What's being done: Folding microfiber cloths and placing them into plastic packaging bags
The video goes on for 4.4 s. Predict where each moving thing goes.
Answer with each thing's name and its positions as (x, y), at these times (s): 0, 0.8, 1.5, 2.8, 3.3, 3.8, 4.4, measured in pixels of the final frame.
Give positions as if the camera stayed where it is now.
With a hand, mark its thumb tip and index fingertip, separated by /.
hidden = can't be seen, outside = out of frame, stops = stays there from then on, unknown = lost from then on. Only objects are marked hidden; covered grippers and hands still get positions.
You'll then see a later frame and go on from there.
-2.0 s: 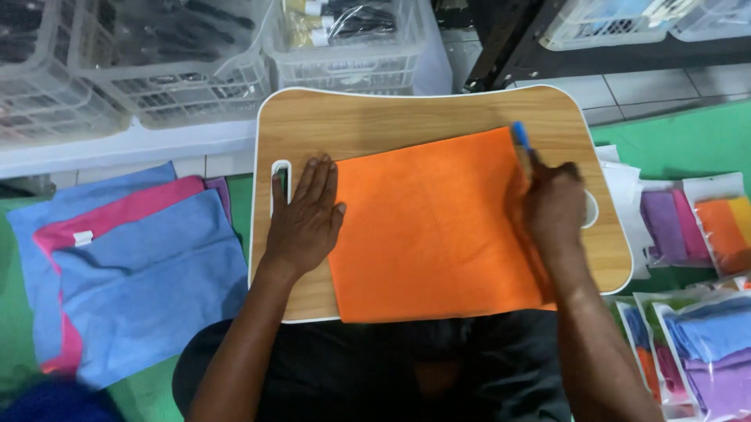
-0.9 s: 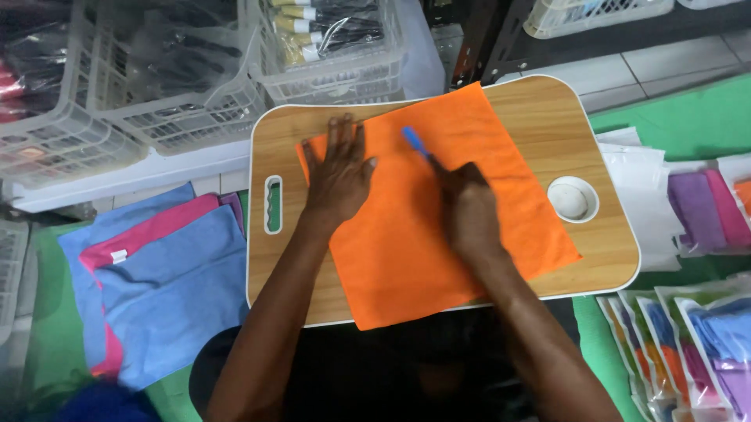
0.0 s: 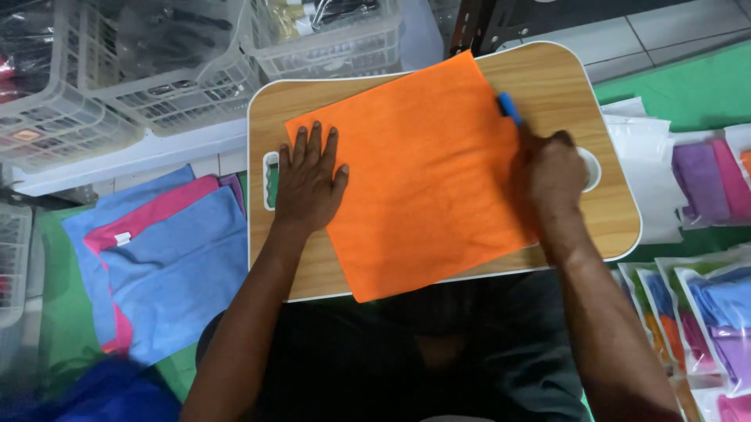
orange microfiber cloth: (413, 178) (426, 185) (420, 175) (428, 172) (422, 174) (406, 177) (382, 171)
blue brush with black bristles: (523, 132) (429, 191) (473, 182) (554, 220) (588, 241) (449, 219) (306, 74)
left hand: (346, 169)/(334, 132) (360, 190)/(350, 149) (374, 195)/(360, 158) (419, 224)/(400, 179) (414, 227)/(391, 179) (383, 286)/(391, 251) (373, 282)/(373, 249)
right hand: (536, 151)/(541, 152) (444, 220)/(439, 203) (499, 218)/(499, 225) (565, 252)/(553, 247) (597, 265)/(591, 256) (486, 244)/(470, 237) (333, 85)/(299, 74)

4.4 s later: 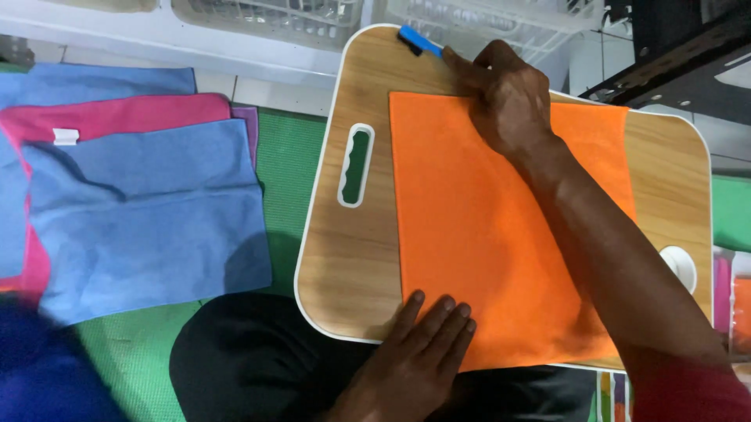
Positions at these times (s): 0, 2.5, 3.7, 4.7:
orange microfiber cloth: (510, 232) (524, 228) (548, 238) (540, 233)
blue brush with black bristles: (452, 59) hidden (691, 182) (710, 243)
left hand: (457, 367)/(469, 325) (445, 76)/(427, 27) (495, 154)/(488, 112) (493, 166)/(489, 118)
right hand: (477, 89)/(445, 55) (736, 193)/(728, 167) (674, 183)/(670, 169) (701, 257)/(683, 257)

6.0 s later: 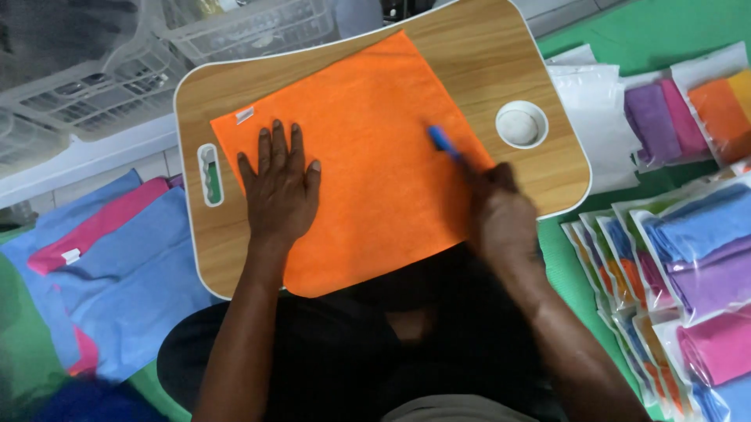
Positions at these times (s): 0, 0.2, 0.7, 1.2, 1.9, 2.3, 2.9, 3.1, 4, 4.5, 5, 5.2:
orange microfiber cloth: (358, 166) (355, 170) (358, 160) (331, 165) (304, 166) (345, 146) (346, 140) (343, 143) (336, 171) (339, 228) (309, 191) (313, 182)
blue brush with black bristles: (464, 164) (485, 159) (508, 185) (430, 191) (311, 56) (396, 60) (302, 225) (374, 300) (507, 144) stops
left hand: (316, 165)/(296, 128) (316, 170)/(298, 131) (359, 204)/(344, 160) (343, 294)/(315, 234) (284, 245)/(277, 204) (210, 98)/(214, 98) (254, 138)/(250, 105) (254, 142)/(242, 104) (278, 309)/(283, 289) (251, 364)/(262, 351) (191, 199)/(193, 190) (207, 184)/(214, 175)
right hand: (477, 198)/(475, 180) (486, 199)/(479, 179) (510, 216)/(512, 204) (460, 223)/(443, 207) (312, 77)/(290, 43) (395, 70)/(393, 50) (321, 245)/(291, 225) (397, 295)/(367, 277) (467, 210)/(453, 185) (492, 255)/(480, 243) (402, 116)/(394, 111) (394, 109)/(386, 102)

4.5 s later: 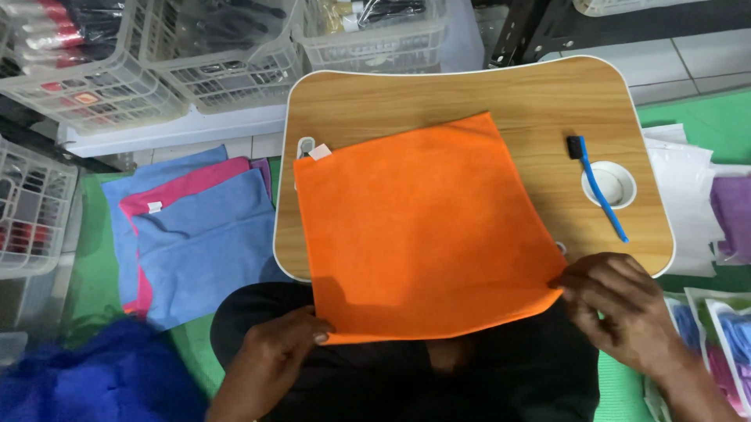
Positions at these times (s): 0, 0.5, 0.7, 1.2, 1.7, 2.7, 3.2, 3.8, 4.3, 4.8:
orange microfiber cloth: (420, 234) (403, 194) (403, 187) (404, 182) (406, 182) (407, 182) (405, 183) (408, 167) (402, 160) (412, 159)
left hand: (313, 341)/(324, 331) (296, 179)/(301, 172) (309, 169)/(316, 163) (305, 163)/(309, 157) (305, 168)/(310, 157) (305, 173)/(307, 163) (310, 177)/(303, 163) (310, 157)/(300, 124) (359, 188)/(348, 149) (351, 192)/(345, 159)
right hand: (567, 296)/(557, 281) (502, 144)/(495, 138) (492, 137)/(484, 129) (484, 129)/(476, 114) (479, 139)/(475, 117) (479, 116)/(472, 101) (485, 129)/(481, 113) (502, 114)/(502, 85) (437, 179)/(443, 126) (590, 191)/(605, 176)

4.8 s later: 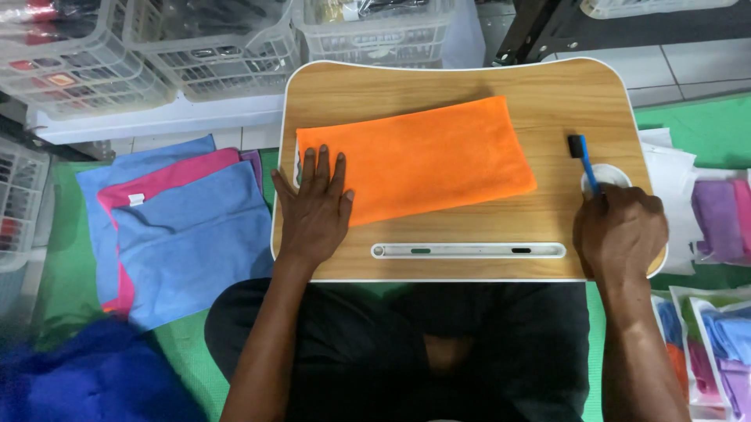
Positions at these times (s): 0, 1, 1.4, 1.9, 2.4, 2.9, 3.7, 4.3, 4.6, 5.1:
orange microfiber cloth: (413, 161) (403, 155) (397, 164) (403, 162) (413, 161) (412, 159) (391, 168) (384, 168) stops
blue brush with black bristles: (593, 182) (411, 180) (505, 140) (574, 139) (575, 158) (569, 155) stops
left hand: (349, 192)/(342, 158) (346, 191)/(337, 155) (347, 193)/(339, 156) (347, 193)/(338, 156) (356, 201)/(352, 168) (414, 217)/(410, 179) (475, 128)/(450, 144) (437, 126)/(433, 135) (429, 130)/(421, 106) (464, 109)/(433, 122)
right hand: (584, 195)/(599, 181) (433, 212)/(418, 189) (507, 166)/(511, 152) (564, 154)/(567, 134) (576, 171)/(579, 150) (534, 181)/(543, 168) (481, 178)/(476, 147) (468, 200)/(459, 169) (465, 207)/(457, 175) (444, 186)/(471, 168)

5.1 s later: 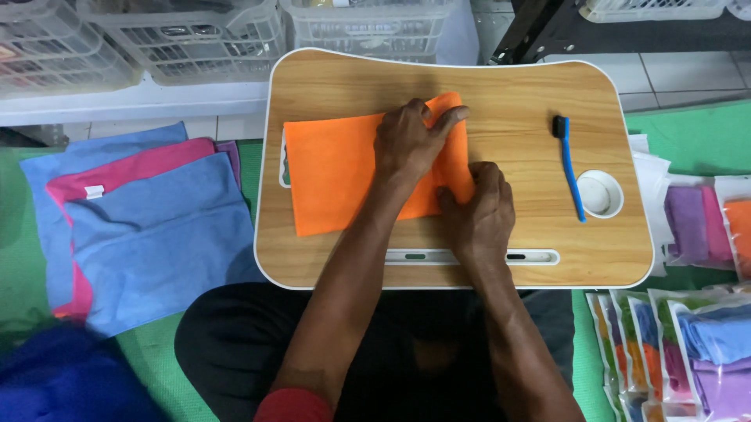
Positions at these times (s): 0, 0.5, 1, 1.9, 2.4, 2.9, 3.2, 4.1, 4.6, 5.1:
orange microfiber cloth: (375, 166) (356, 166) (356, 162) (419, 184) (456, 178) (469, 176) (464, 173) (464, 165) stops
left hand: (465, 111)/(428, 122) (405, 118)/(401, 109) (398, 117)/(396, 97) (343, 171)/(342, 153) (379, 210)/(409, 204) (396, 206)/(405, 205) (401, 204)/(410, 201) (428, 200)/(415, 146) (406, 198)/(427, 164) (406, 201)/(415, 181)
right hand: (439, 191)/(468, 173) (429, 205)/(422, 162) (412, 214)/(405, 166) (478, 192)/(487, 162) (494, 190)/(497, 163) (467, 269)/(485, 242) (487, 244)/(488, 235) (504, 202)/(517, 186) (490, 205)/(496, 200) (497, 206)/(503, 200)

